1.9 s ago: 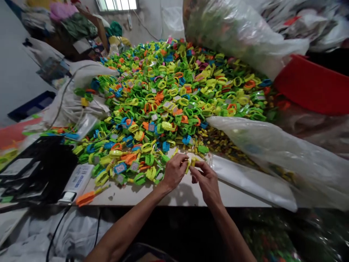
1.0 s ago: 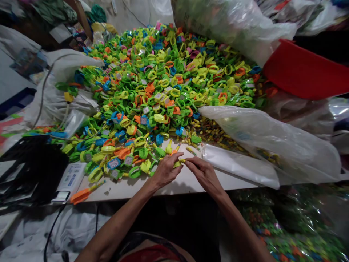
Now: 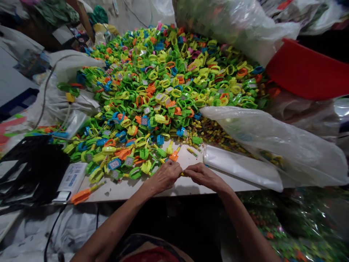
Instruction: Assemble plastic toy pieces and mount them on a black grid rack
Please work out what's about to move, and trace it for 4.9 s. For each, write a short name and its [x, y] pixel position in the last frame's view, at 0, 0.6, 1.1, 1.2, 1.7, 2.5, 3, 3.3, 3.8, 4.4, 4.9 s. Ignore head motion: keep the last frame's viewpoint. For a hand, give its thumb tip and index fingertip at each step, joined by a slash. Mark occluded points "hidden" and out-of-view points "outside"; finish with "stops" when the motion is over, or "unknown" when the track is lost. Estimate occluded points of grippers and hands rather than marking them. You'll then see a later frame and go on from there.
blue toy watch: hidden [162, 139] [174, 159] [174, 162] [169, 166] [168, 174] [169, 164] [168, 169] stops
small yellow toy stick: [192, 151] [188, 151] [185, 149] [182, 155] [177, 161] [177, 170] hidden hidden hidden hidden hidden
green toy watch: hidden hidden hidden hidden hidden hidden hidden hidden [175, 153] [176, 158] [175, 163]
small yellow toy stick: hidden hidden hidden hidden hidden hidden hidden hidden [181, 149] [182, 154] [178, 161]
left hand: [177, 172]/[179, 175] [161, 138]/[160, 138] [176, 158]/[176, 156] [174, 163]/[174, 160] [172, 163]/[173, 165] [173, 173]/[175, 177] [174, 158]/[173, 162] [161, 140]/[162, 143] [180, 155]/[174, 158] [179, 159]/[175, 161] [180, 168]/[179, 162]
right hand: [182, 171]/[193, 181] [192, 153]/[191, 154] [181, 154]/[183, 144] [178, 159]/[179, 149] [178, 162]/[178, 159] [180, 166]/[179, 176] [182, 157]/[179, 157] [198, 148]/[195, 148] [183, 149]/[182, 151] [183, 153]/[179, 155] [179, 160]/[185, 171]

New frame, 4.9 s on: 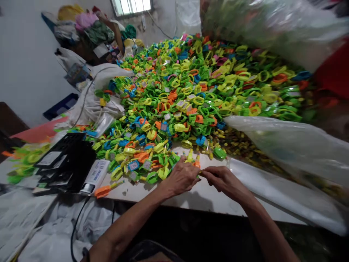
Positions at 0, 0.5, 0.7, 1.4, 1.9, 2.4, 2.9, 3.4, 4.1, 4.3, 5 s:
green toy watch: [219, 153] [219, 153] [220, 149] [195, 157] [202, 170] [203, 180] [198, 183] hidden hidden hidden hidden
small yellow toy stick: hidden hidden hidden hidden [207, 162] [208, 167] [205, 172] hidden hidden hidden hidden
blue toy watch: hidden hidden hidden hidden [201, 150] [201, 150] [201, 150] [201, 150] [204, 156] [201, 166] [203, 172]
small yellow toy stick: hidden hidden hidden hidden hidden hidden hidden hidden [214, 157] [215, 163] [212, 169]
left hand: [200, 180]/[200, 173] [180, 156]/[182, 147] [205, 157]/[207, 149] [200, 157]/[192, 154] [203, 172]/[202, 168] [205, 181]/[205, 178] [206, 177]/[205, 183] [184, 151]/[179, 149] [213, 161]/[208, 158] [213, 169]/[205, 168] [210, 176]/[208, 168]

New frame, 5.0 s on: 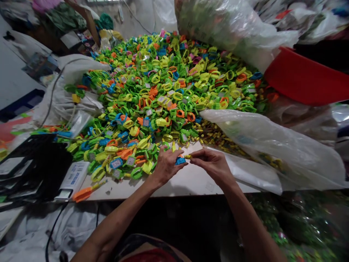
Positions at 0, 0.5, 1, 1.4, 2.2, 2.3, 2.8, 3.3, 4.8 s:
blue toy watch: [181, 161] [171, 183] hidden hidden hidden hidden hidden hidden hidden
small yellow toy stick: [187, 156] [183, 180] hidden hidden hidden hidden hidden hidden hidden
yellow toy watch: hidden hidden hidden [174, 138] [180, 160] [179, 162] [180, 164] [180, 168] hidden
small yellow toy stick: hidden hidden hidden [195, 147] [191, 159] [191, 162] [188, 159] [190, 164] hidden
left hand: [187, 163]/[185, 157] [183, 181]/[179, 179] [168, 139]/[171, 139] [172, 139]/[172, 137] [184, 163]/[184, 160] [181, 160]/[184, 157] [183, 165]/[185, 167] [183, 169]/[186, 170] [109, 179]/[93, 173]
right hand: [189, 160]/[190, 157] [188, 175]/[185, 173] [188, 144]/[188, 140] [193, 149]/[196, 149] [191, 159]/[192, 157] [191, 162]/[192, 160] [192, 158]/[193, 161] [195, 164]/[193, 162] unknown

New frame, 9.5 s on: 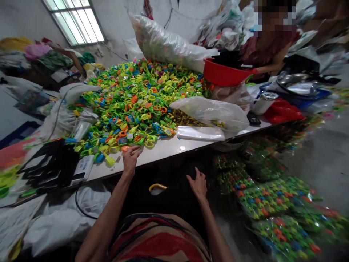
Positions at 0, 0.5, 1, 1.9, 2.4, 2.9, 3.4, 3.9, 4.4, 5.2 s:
black grid rack: [48, 156] [48, 156] [48, 156] [48, 156] [47, 154] [99, 159] [146, 162] [151, 161] stops
orange toy watch: hidden [172, 134] [172, 134] [172, 134] [172, 134] [172, 134] [172, 134] [172, 134] [167, 145] [144, 146]
left hand: [141, 150]/[140, 147] [141, 153]/[141, 149] [123, 161]/[107, 154] [115, 146]/[105, 138] [47, 154]/[49, 155] unknown
right hand: [190, 175]/[197, 169] [186, 174]/[195, 170] [149, 156]/[158, 145] [141, 147]/[141, 133] unknown

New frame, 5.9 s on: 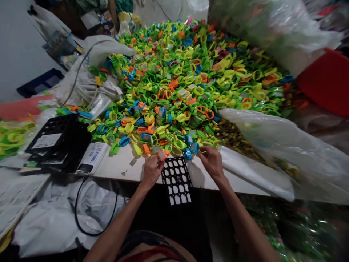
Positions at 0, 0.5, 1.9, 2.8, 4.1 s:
black grid rack: [177, 180] [181, 180] [187, 186] [192, 188] [188, 189]
orange toy watch: [163, 155] [170, 155] [173, 163] [187, 165] [179, 156]
blue toy watch: [195, 148] [195, 148] [171, 159] [173, 159] [175, 160]
yellow toy watch: hidden hidden [202, 147] [202, 150] [187, 158]
left hand: [163, 161]/[162, 159] [165, 162]/[166, 157] [163, 168]/[165, 166] [176, 154]/[174, 145] [182, 164]/[181, 157]
right hand: [197, 153]/[196, 152] [205, 141]/[201, 140] [184, 164]/[180, 160] [206, 148]/[201, 148] [179, 165]/[181, 165]

